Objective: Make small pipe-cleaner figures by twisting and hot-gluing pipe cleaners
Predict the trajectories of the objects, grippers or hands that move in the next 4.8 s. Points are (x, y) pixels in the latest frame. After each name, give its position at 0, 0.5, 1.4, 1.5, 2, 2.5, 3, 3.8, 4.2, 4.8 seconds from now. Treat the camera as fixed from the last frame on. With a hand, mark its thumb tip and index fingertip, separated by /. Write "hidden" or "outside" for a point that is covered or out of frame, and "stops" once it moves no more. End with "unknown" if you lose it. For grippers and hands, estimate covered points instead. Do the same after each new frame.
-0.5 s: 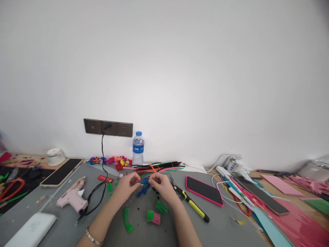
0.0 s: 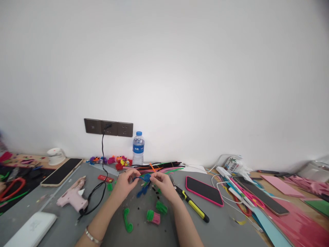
left hand: (137, 178)/(139, 177) (139, 173)/(137, 171) (139, 170)/(140, 174) (140, 171)/(140, 175) (141, 174)/(140, 174) (141, 175)/(139, 174) (142, 175)/(139, 173) (141, 175)/(136, 171) stops
right hand: (150, 177)/(151, 180) (150, 176)/(151, 180) (148, 176)/(149, 181) (148, 176)/(149, 180) (148, 176)/(149, 180) (147, 176)/(148, 180) (146, 177)/(148, 181) (148, 174)/(147, 177) (148, 175)/(145, 173) (149, 174)/(148, 173)

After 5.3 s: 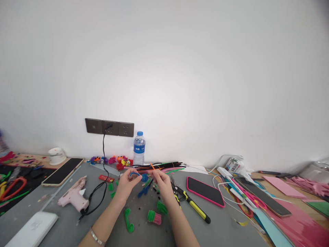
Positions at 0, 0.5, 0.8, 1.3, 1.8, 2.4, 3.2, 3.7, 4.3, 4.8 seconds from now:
blue pipe-cleaner coil with tail: (145, 178) (145, 178) (145, 178) (141, 175) (143, 175) (146, 179) (147, 179) (144, 177) (149, 189) (150, 190)
green pipe-cleaner coil: (162, 207) (162, 207) (162, 207) (162, 207) (162, 207) (162, 207) (160, 199) (153, 199) (152, 193) (153, 194)
left hand: (143, 175)/(138, 174) (143, 176)/(138, 176) (143, 176)/(139, 177) (140, 171)/(136, 172) (141, 172)/(137, 173) (143, 175)/(137, 177) (144, 174)/(140, 174) (141, 173)/(139, 172) (148, 182)/(145, 182) (149, 184)/(145, 184)
right hand: (154, 171)/(149, 175) (148, 176)/(148, 178) (149, 174)/(150, 178) (165, 167)/(163, 172) (173, 165)/(171, 175) (156, 175)/(155, 181) (161, 198)/(160, 194) (156, 205)/(150, 197) (153, 196)/(151, 190) (158, 195)/(149, 186)

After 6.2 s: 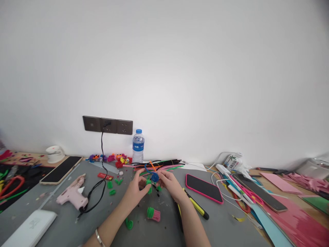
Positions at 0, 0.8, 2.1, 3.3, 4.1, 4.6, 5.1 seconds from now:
blue pipe-cleaner coil with tail: (155, 178) (150, 176) (150, 174) (143, 173) (142, 173) stops
green pipe-cleaner coil: (149, 184) (147, 181) (143, 177) (135, 177) stops
left hand: (150, 184)/(146, 170) (150, 183)/(145, 177) (147, 178)/(145, 173) (144, 174)/(142, 176) (144, 172)/(140, 178) (143, 172)/(137, 182) (142, 171)/(136, 181)
right hand: (156, 172)/(154, 177) (158, 169)/(151, 175) (149, 175)/(150, 165) (137, 185)/(140, 180) (143, 178)/(147, 181) (146, 175)/(148, 179) (152, 168)/(152, 175)

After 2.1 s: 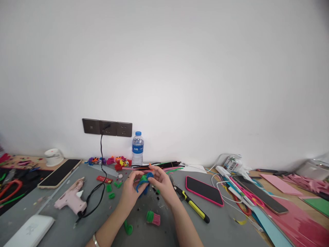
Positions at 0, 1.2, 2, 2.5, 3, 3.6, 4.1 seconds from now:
blue pipe-cleaner coil with tail: (150, 177) (143, 176) (142, 176) (140, 175) (140, 175) (141, 176) (142, 177)
green pipe-cleaner coil: (143, 180) (135, 180) stops
left hand: (147, 181)/(144, 176) (143, 177)/(142, 179) (143, 175)/(140, 181) (142, 174)/(136, 185) (141, 174)/(136, 184) (143, 175)/(138, 184) (145, 176)/(139, 183)
right hand: (149, 177)/(149, 167) (137, 188)/(139, 183) (143, 181)/(147, 184) (146, 177)/(148, 182) (152, 171)/(152, 178) (153, 171)/(153, 177) (149, 174)/(151, 181)

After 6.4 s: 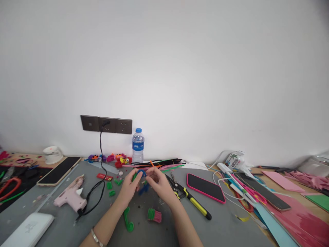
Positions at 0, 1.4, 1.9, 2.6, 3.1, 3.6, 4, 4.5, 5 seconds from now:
blue pipe-cleaner coil with tail: (143, 174) (146, 178) (147, 179) (147, 179) (150, 171) (150, 171) (147, 173) stops
green pipe-cleaner coil: (136, 176) (138, 183) (136, 179) (136, 179) (140, 183) (143, 175) stops
left hand: (143, 172)/(142, 178) (143, 171)/(142, 181) (145, 173)/(142, 182) (145, 174)/(141, 184) (144, 173)/(146, 171) (142, 171)/(144, 169) (143, 171)/(142, 172) (143, 172)/(141, 176) (144, 173)/(143, 175)
right hand: (147, 176)/(147, 176) (146, 180)/(145, 176) (146, 180)/(144, 177) (146, 180)/(144, 179) (150, 174)/(148, 167) (150, 173)/(149, 168) (147, 176)/(146, 170) (146, 178)/(147, 173) (149, 176)/(147, 170)

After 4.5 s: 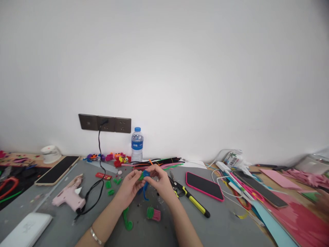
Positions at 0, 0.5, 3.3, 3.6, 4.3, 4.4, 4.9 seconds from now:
blue pipe-cleaner coil with tail: (147, 174) (148, 172) (157, 180) stops
green pipe-cleaner coil: (142, 176) (144, 174) hidden (134, 163) (135, 167) (136, 169) (145, 176)
pink hot glue gun: (69, 197) (69, 197) (139, 162) (158, 167) (169, 168) stops
left hand: (142, 171)/(140, 175) (143, 172)/(142, 174) (138, 165)/(137, 163) (137, 165)/(135, 163) (137, 167)/(136, 165) (139, 169)/(137, 166) (149, 180)/(145, 176)
right hand: (145, 177)/(147, 173) (148, 175)/(146, 169) (140, 167)/(137, 179) (158, 169)/(152, 176) (160, 170)/(156, 172) (158, 170)/(155, 176) (161, 177)/(162, 178)

